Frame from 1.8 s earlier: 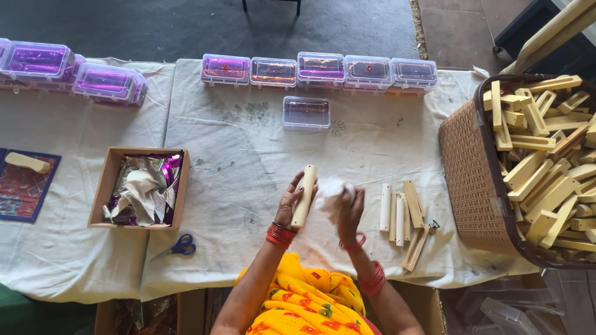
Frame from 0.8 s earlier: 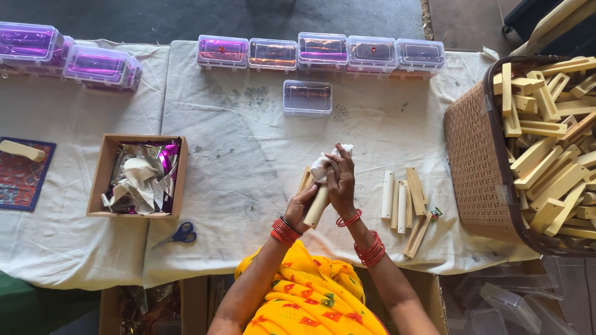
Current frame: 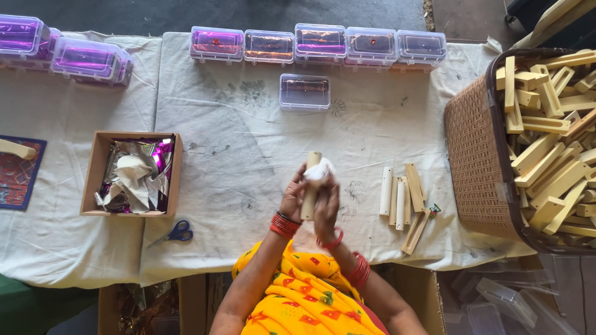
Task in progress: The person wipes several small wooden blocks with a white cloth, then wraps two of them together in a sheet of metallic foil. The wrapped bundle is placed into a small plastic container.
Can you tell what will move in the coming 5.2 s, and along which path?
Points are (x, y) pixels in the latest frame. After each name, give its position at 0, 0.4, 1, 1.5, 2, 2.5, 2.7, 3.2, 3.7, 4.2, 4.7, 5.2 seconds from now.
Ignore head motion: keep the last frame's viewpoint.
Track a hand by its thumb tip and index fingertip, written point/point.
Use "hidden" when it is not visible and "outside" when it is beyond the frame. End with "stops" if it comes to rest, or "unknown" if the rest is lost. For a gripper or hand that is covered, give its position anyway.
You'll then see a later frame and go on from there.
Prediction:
white wiping cloth: (319, 171) (320, 160) (318, 159) (304, 180) (314, 163) (326, 165) (332, 178) (326, 202) (322, 166) (322, 170) (320, 183) (307, 204)
slotted wooden block: (311, 187) (312, 196) (305, 197) (298, 201) (304, 192) (309, 193) (311, 196) (301, 177) (314, 194) (311, 193) (311, 188) (305, 182)
left hand: (308, 183)/(309, 163) (308, 182)/(318, 172) (302, 179)/(314, 169) (292, 178)/(305, 171) (303, 181)/(310, 169) (306, 188)/(313, 178) (305, 192)/(313, 184) (294, 177)/(299, 163) (308, 190)/(316, 175) (302, 184)/(310, 173) (302, 184)/(310, 172) (299, 181)/(305, 169)
right hand: (324, 189)/(323, 177) (323, 175)/(322, 162) (316, 186)/(314, 179) (304, 205)/(303, 198) (315, 186)/(313, 180) (327, 183)/(324, 177) (351, 174)/(348, 172) (346, 197)/(344, 190) (326, 177)/(323, 161) (324, 182)/(321, 173) (325, 190)/(315, 185) (313, 209)/(303, 200)

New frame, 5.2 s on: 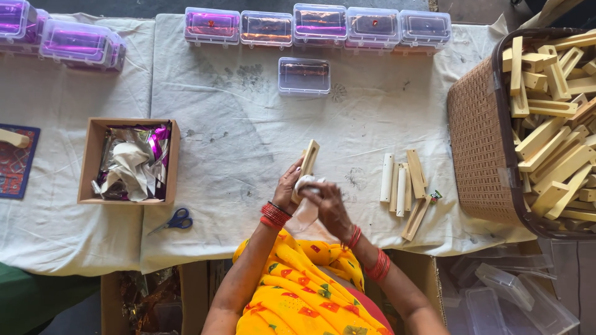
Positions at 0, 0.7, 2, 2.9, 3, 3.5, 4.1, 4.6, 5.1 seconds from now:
white wiping cloth: (307, 194) (302, 181) (309, 176) (323, 172) (309, 185) (324, 162) (320, 165) (330, 174) (322, 165)
slotted wooden block: (305, 170) (303, 172) (306, 180) (313, 187) (307, 175) (311, 186) (309, 186) (315, 188) (312, 185)
left hand: (300, 169)/(305, 156) (294, 164)/(304, 160) (296, 172)/(308, 167) (309, 178)/(318, 174) (299, 170)/(311, 172) (298, 173)/(317, 175) (296, 175)/(313, 171) (315, 185)/(320, 176) (306, 181)/(313, 172)
right hand: (314, 198)/(304, 190) (309, 204)/(291, 189) (316, 188)/(308, 169) (329, 182)/(329, 169) (316, 196)/(312, 188) (323, 176)/(322, 161) (323, 181)/(318, 166) (337, 174)/(340, 156) (323, 179)/(322, 159)

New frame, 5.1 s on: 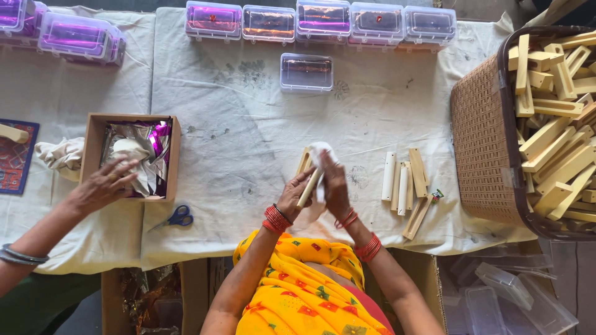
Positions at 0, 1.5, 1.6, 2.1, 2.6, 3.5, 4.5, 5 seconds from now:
white wiping cloth: (321, 163) (312, 173) (296, 181) (316, 175) (314, 171) (328, 189) (339, 186) (304, 177)
slotted wooden block: (311, 182) (301, 187) (298, 176) (304, 192) (305, 191) (287, 175) (264, 179) (264, 179)
slotted wooden block: (303, 167) (303, 167) (303, 167) (303, 167) (303, 167) (303, 167) (307, 182) (295, 198)
left hand: (305, 179)/(312, 169) (294, 168)/(313, 169) (284, 164)/(309, 161) (294, 169)/(318, 169) (294, 175)/(314, 168) (292, 182)/(291, 169) (310, 191)/(306, 177) (294, 178)/(310, 181)
right hand: (323, 176)/(321, 156) (314, 180)/(313, 158) (305, 194)/(298, 177) (316, 181)/(318, 159) (313, 175)/(321, 151) (342, 185)/(337, 172) (344, 194)/(341, 181) (317, 187)/(307, 172)

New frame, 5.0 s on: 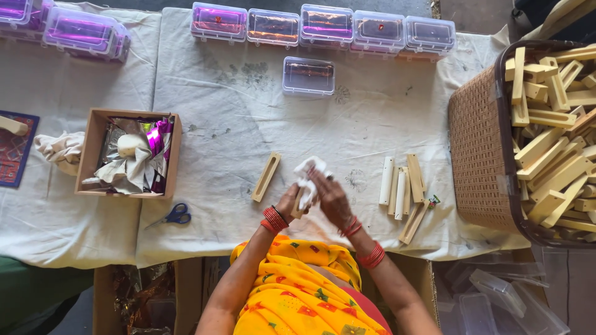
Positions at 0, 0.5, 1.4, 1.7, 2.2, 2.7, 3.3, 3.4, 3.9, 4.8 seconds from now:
white wiping cloth: (308, 179) (302, 196) (310, 178) (309, 180) (300, 189) (302, 203) (299, 207) (305, 201) (318, 182) (321, 166)
slotted wooden block: (301, 197) (304, 177) (311, 182) (309, 185) (310, 174) (309, 181) (305, 180) (306, 182) (302, 190) (312, 191)
left hand: (297, 180)/(313, 184) (294, 174)/(305, 176) (301, 177)/(313, 179) (301, 180)/(312, 176) (298, 175)/(310, 172) (302, 176)/(313, 171) (299, 177)/(309, 173) (299, 177)/(310, 174) (300, 184)/(309, 181) (310, 183)/(315, 174)
right hand: (321, 190)/(311, 174) (316, 208)/(303, 197) (320, 196)/(308, 185) (317, 192)/(307, 180) (310, 200)/(302, 190) (314, 211)/(301, 206) (312, 210)/(300, 203) (315, 204)/(304, 197) (322, 193)/(313, 182) (318, 186)/(321, 167)

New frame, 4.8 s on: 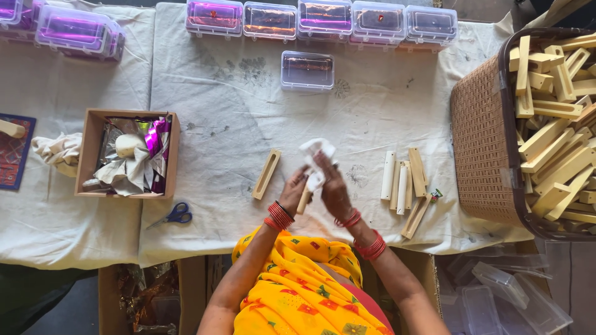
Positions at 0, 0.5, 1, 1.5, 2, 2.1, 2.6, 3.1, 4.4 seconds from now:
white wiping cloth: (318, 159) (320, 152) (302, 173) (290, 184) (311, 158) (305, 171) (318, 152) (318, 167) (297, 181)
slotted wooden block: (308, 186) (309, 185) (305, 163) (294, 161) (301, 178) (295, 172) (312, 184) (308, 194) (296, 178)
left hand: (308, 176)/(313, 166) (303, 174)/(313, 167) (274, 159)/(304, 157) (284, 161)/(294, 148) (293, 161)/(296, 148) (287, 159)/(288, 147) (308, 175)/(313, 159) (316, 184)/(320, 168) (291, 160)/(303, 163)
right hand: (315, 179)/(317, 160) (322, 173)/(318, 151) (302, 192)/(295, 176) (303, 200)/(294, 180) (314, 183)/(306, 162) (312, 199)/(300, 179) (320, 177)/(312, 153) (332, 164)/(320, 155) (300, 206)/(285, 192)

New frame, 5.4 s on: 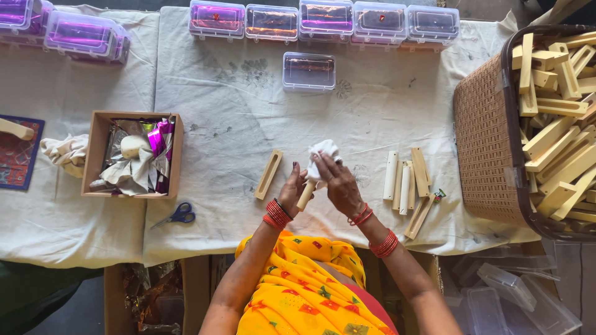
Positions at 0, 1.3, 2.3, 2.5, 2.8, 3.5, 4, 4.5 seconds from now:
white wiping cloth: (322, 159) (322, 153) (320, 152) (324, 149) (301, 175) (302, 174) (292, 188) (315, 154)
slotted wooden block: (311, 184) (308, 177) (308, 178) (308, 177) (304, 164) (306, 167) (294, 167) (303, 172)
left hand: (294, 165)/(316, 168) (309, 174)/(315, 164) (298, 169)/(307, 160) (300, 169)/(311, 159) (294, 167)/(303, 152) (282, 160)/(302, 158) (273, 160)/(300, 160) (293, 165)/(309, 166)
right hand: (327, 176)/(316, 160) (324, 177)/(317, 158) (322, 174)/(315, 154) (324, 173)/(319, 152) (312, 194)/(300, 179) (309, 196)/(298, 179) (302, 206)/(291, 188) (316, 176)/(311, 159)

